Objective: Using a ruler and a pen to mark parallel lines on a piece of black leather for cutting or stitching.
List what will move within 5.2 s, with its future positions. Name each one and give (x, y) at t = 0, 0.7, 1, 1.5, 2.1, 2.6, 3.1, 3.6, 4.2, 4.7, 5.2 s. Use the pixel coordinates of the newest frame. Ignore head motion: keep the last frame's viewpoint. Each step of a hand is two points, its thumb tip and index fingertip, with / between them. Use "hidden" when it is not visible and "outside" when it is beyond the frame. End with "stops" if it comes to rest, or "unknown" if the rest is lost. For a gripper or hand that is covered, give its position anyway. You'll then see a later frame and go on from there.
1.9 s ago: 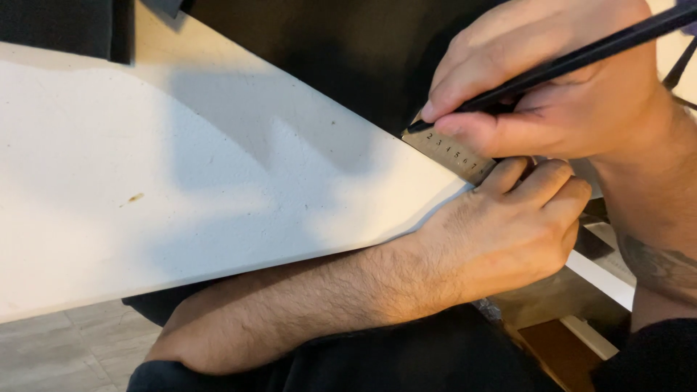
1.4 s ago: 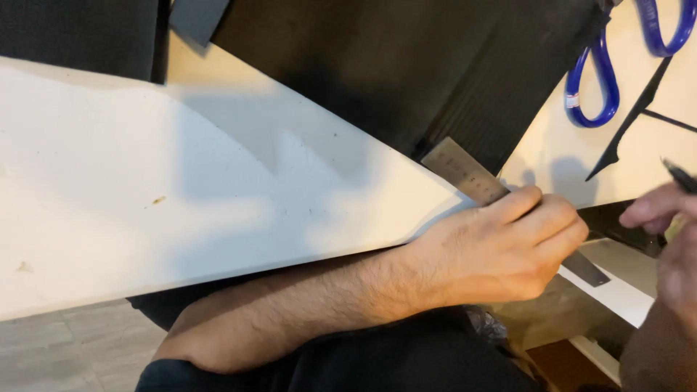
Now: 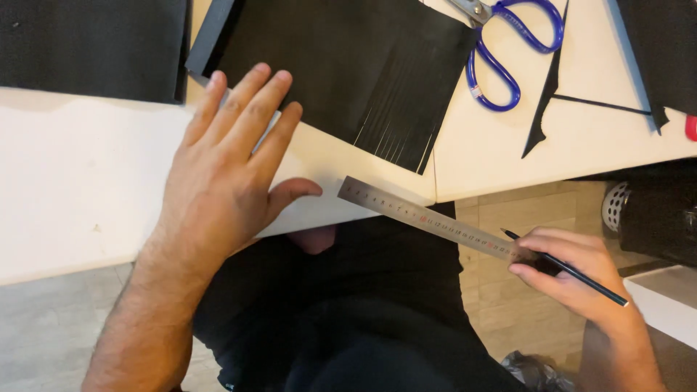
black leather piece with parallel slits: (332, 60) (307, 74) (305, 97) (300, 132) (311, 135) (304, 133) (300, 92) (303, 77) (298, 71) stops
steel ruler: (446, 228) (466, 207) (509, 182) (530, 159) (431, 182) (413, 197) (399, 177) (395, 159) (391, 149) (393, 155) (392, 135)
black pen: (568, 269) (572, 255) (605, 257) (597, 255) (520, 262) (484, 290) (457, 279) (438, 267) (431, 256) (433, 251) (504, 208)
left hand: (326, 191)/(297, 111) (377, 244)/(306, 156) (352, 204)/(340, 150) (355, 235)/(316, 149) (405, 217)/(351, 125) (376, 227)/(344, 112) (374, 192)/(344, 63) (380, 180)/(348, 44) (380, 165)/(348, 42) (381, 162)/(361, 51) (377, 168)/(362, 54)
right hand: (512, 269)/(516, 256) (516, 255)/(526, 237) (534, 242)/(551, 226) (536, 224)/(556, 210) (481, 248)/(493, 217) (448, 278)/(463, 247) (426, 266)/(441, 231) (416, 249)/(429, 223) (411, 241)/(423, 218) (413, 241)/(424, 221) (476, 190)/(465, 183)

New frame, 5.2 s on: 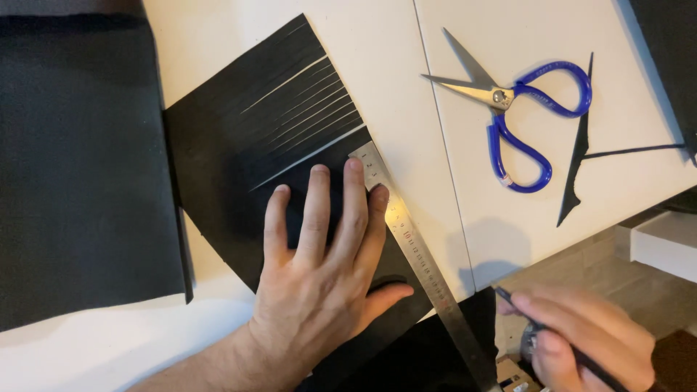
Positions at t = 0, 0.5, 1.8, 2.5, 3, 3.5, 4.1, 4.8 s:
black leather piece with parallel slits: (305, 196) (303, 192) (294, 185) stops
steel ruler: (425, 269) (424, 266) (423, 270) (423, 270) (407, 263) (413, 270) (413, 258) (410, 256)
black pen: (566, 348) (490, 164) (481, 362) (480, 363) (543, 327) (491, 158) (473, 175) (458, 172)
left hand: (410, 289)/(377, 188) (404, 282)/(373, 186) (395, 279)/(364, 183) (395, 282)/(367, 183) (398, 284)/(368, 183) (401, 281)/(372, 181) (411, 267)/(375, 178) (408, 260)/(377, 177)
right hand: (530, 324)/(511, 299) (415, 143)/(416, 137) (449, 345)/(466, 320) (450, 346)/(465, 321) (529, 329)/(533, 277) (407, 150)/(412, 142) (398, 155)/(410, 150) (386, 154)/(398, 146)

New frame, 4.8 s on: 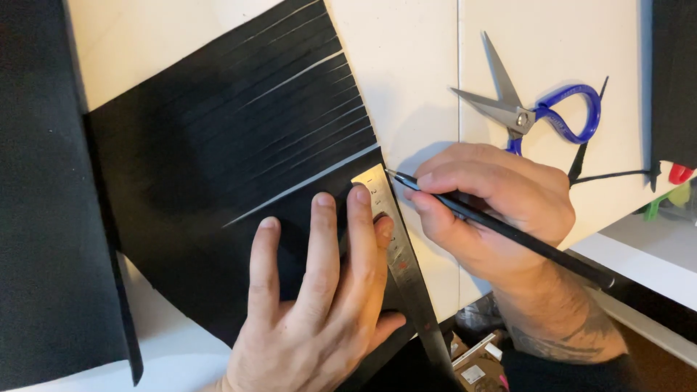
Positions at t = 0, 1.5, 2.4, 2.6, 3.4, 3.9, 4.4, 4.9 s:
black leather piece with parallel slits: (274, 207) (274, 207) (275, 206) (274, 209) (266, 257) (309, 277) (327, 237) (313, 255)
steel ruler: (418, 305) (417, 305) (417, 303) (416, 308) (421, 275) (397, 299) (376, 335) (369, 340)
black pen: (501, 229) (494, 234) (495, 234) (548, 222) outside outside outside outside
left hand: (408, 298)/(386, 211) (416, 300)/(385, 213) (413, 301)/(384, 216) (407, 303)/(384, 215) (376, 375)/(362, 319) outside/(320, 371) (340, 382)/(314, 340) (314, 384)/(306, 344)
right hand: (409, 192)/(420, 179) (406, 196)/(417, 184) (406, 193)/(415, 183) (470, 187)/(469, 176) (430, 359)/(451, 339) (422, 391)/(440, 372) outside/(428, 373) (405, 389)/(422, 370)

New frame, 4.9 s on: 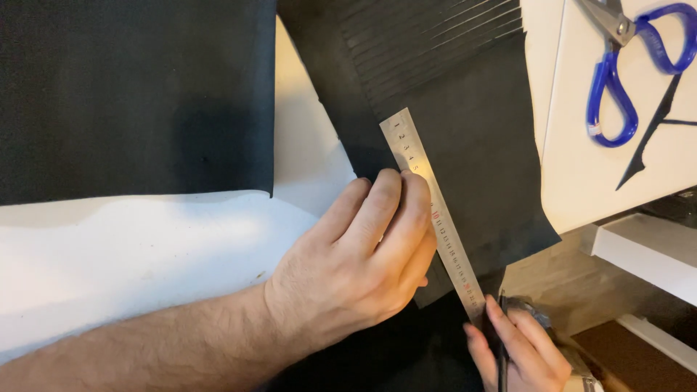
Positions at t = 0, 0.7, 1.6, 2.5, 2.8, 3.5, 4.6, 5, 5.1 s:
black pen: (503, 351) (498, 352) (496, 352) (495, 350) (607, 324) (521, 92) (503, 96) (501, 102) (502, 103)
left hand: (424, 238)/(414, 209) (445, 254)/(416, 191) (440, 256)/(418, 186) (433, 246)/(424, 181) (423, 245)/(423, 186) (424, 242)/(428, 175) stops
right hand: (469, 320)/(490, 300) (464, 324)/(487, 303) (461, 325)/(483, 302) (466, 327)/(482, 299) (585, 306)/(586, 275) (418, 121)/(428, 108) (413, 119)/(423, 105) (406, 120)/(419, 111) (407, 120)/(419, 110)

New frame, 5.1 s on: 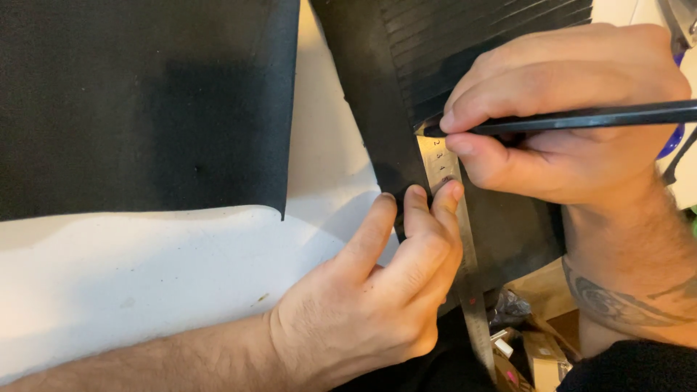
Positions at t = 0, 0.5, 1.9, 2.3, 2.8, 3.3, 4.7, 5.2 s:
black leather piece with parallel slits: (457, 120) (456, 121) (460, 115) (465, 113) (467, 114) (469, 112) (460, 116) (461, 118)
black pen: (566, 120) (562, 126) (576, 95) (578, 101) (627, 56) (674, 49) (564, 126) (566, 119)
right hand: (441, 132)/(452, 118) (443, 137)/(451, 122) (484, 118)/(492, 103) (465, 120)/(484, 107) (566, 92)/(556, 87) outside/(681, 37) (444, 133)/(456, 125) (442, 130)/(456, 125)

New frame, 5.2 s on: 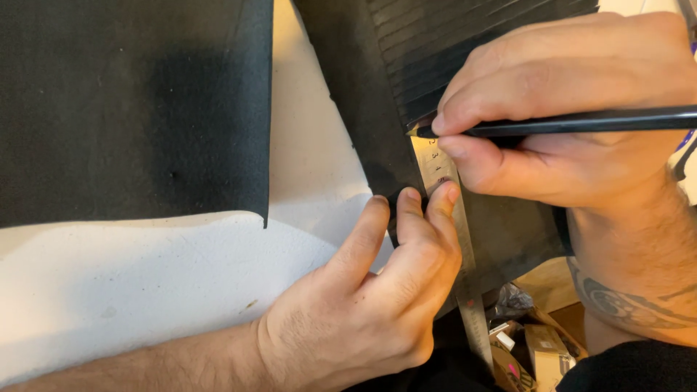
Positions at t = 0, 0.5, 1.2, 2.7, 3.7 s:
black leather piece with parallel slits: (452, 120) (466, 120) (458, 123) (464, 125) (476, 128)
black pen: (561, 124) (694, 154) (530, 366) (506, 382) (651, 380)
left hand: (438, 278)/(453, 197) (429, 289)/(445, 209) (448, 302)/(442, 217) (451, 295)/(444, 220) (447, 296)/(447, 219)
right hand: (429, 136)/(445, 129) (634, 197)/(631, 213) (508, 348)/(508, 328) (465, 357)/(482, 329) (619, 358)/(642, 325)

